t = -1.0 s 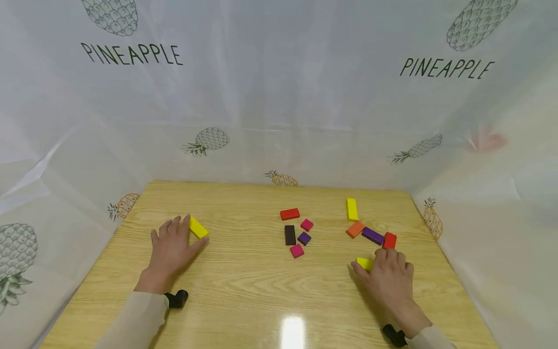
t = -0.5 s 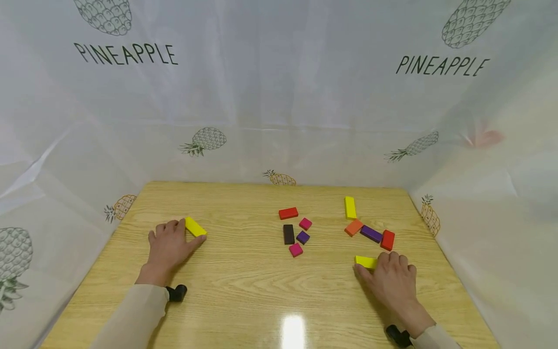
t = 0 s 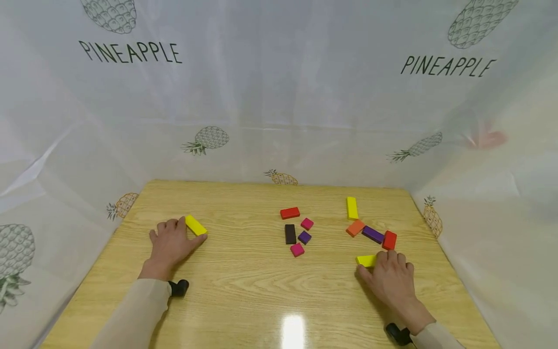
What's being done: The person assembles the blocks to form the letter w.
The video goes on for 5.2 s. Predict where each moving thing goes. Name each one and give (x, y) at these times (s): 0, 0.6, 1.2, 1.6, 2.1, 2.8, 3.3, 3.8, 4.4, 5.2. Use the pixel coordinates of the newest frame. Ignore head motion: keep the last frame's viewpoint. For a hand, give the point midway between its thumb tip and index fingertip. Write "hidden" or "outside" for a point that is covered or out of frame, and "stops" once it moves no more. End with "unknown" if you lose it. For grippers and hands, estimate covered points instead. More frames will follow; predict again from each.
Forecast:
long yellow block: (195, 226) (205, 230) (246, 255) (256, 259) stops
yellow block: (367, 261) (367, 260) (367, 258) (366, 259) (366, 258) (366, 258) (366, 257) (366, 255) (353, 238) (322, 228)
left hand: (192, 229) (202, 234) (244, 259) (255, 265) (258, 263) (261, 270) stops
right hand: (375, 273) (375, 271) (375, 270) (373, 269) (374, 269) (374, 267) (371, 266) (372, 265) (360, 245) (327, 233)

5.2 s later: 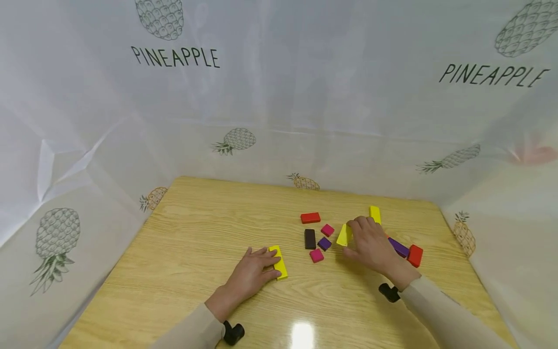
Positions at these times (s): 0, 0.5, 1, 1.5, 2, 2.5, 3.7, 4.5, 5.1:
yellow block: (344, 235) (318, 227) (292, 223) (275, 227) (270, 229) (269, 231) (271, 237) stops
right hand: (349, 240) (323, 229) (295, 227) (277, 230) (270, 233) (270, 232) (272, 236) (281, 230) (299, 232)

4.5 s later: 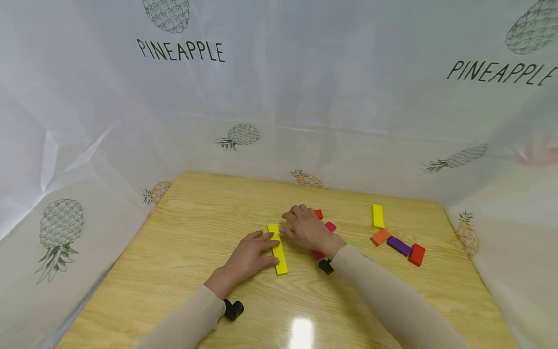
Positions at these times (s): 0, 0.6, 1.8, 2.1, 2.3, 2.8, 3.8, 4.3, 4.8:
small pink square block: (317, 255) (317, 255) (318, 252) (318, 252) (318, 255) (315, 260) (293, 279) stops
right hand: (283, 227) (302, 229) (323, 256) (324, 256) (323, 257) (320, 266) (298, 284) stops

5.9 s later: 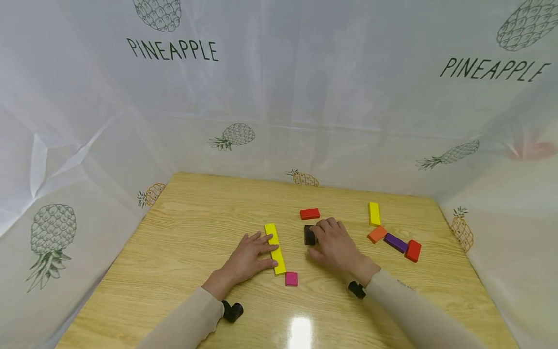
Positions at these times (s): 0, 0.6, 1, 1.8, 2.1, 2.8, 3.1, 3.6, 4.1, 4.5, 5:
dark brown block: (310, 235) (309, 235) (309, 235) (306, 241) (305, 249) (303, 261) stops
right hand: (312, 241) (312, 238) (314, 237) (312, 245) (311, 253) (308, 266) (308, 268) (308, 268) (308, 268) (307, 268) (309, 250)

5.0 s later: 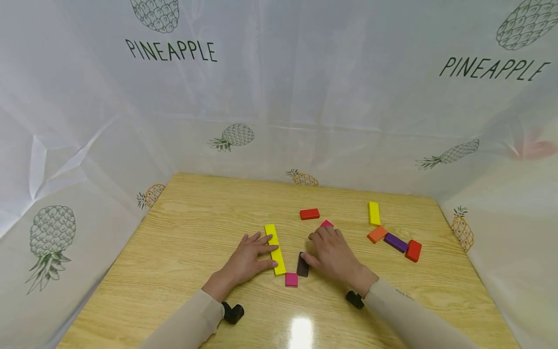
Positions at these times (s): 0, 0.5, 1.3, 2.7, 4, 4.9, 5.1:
red rectangular block: (310, 214) (310, 214) (305, 216) (312, 215) (309, 223) (306, 237) (307, 238)
right hand: (308, 250) (311, 229) (305, 223) (316, 219) (315, 227) (311, 240) (311, 240)

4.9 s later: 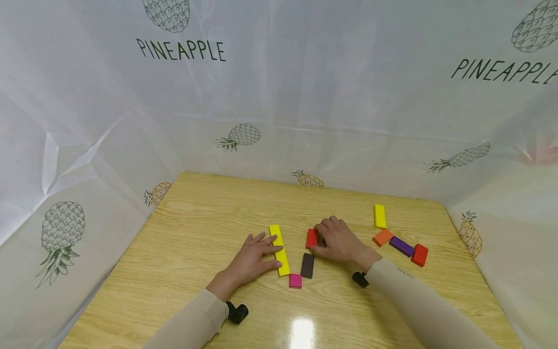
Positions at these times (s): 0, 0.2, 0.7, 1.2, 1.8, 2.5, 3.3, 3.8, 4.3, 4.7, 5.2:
right hand: (316, 242) (316, 242) (315, 244) (315, 245) (314, 246) (316, 243) (327, 242) stops

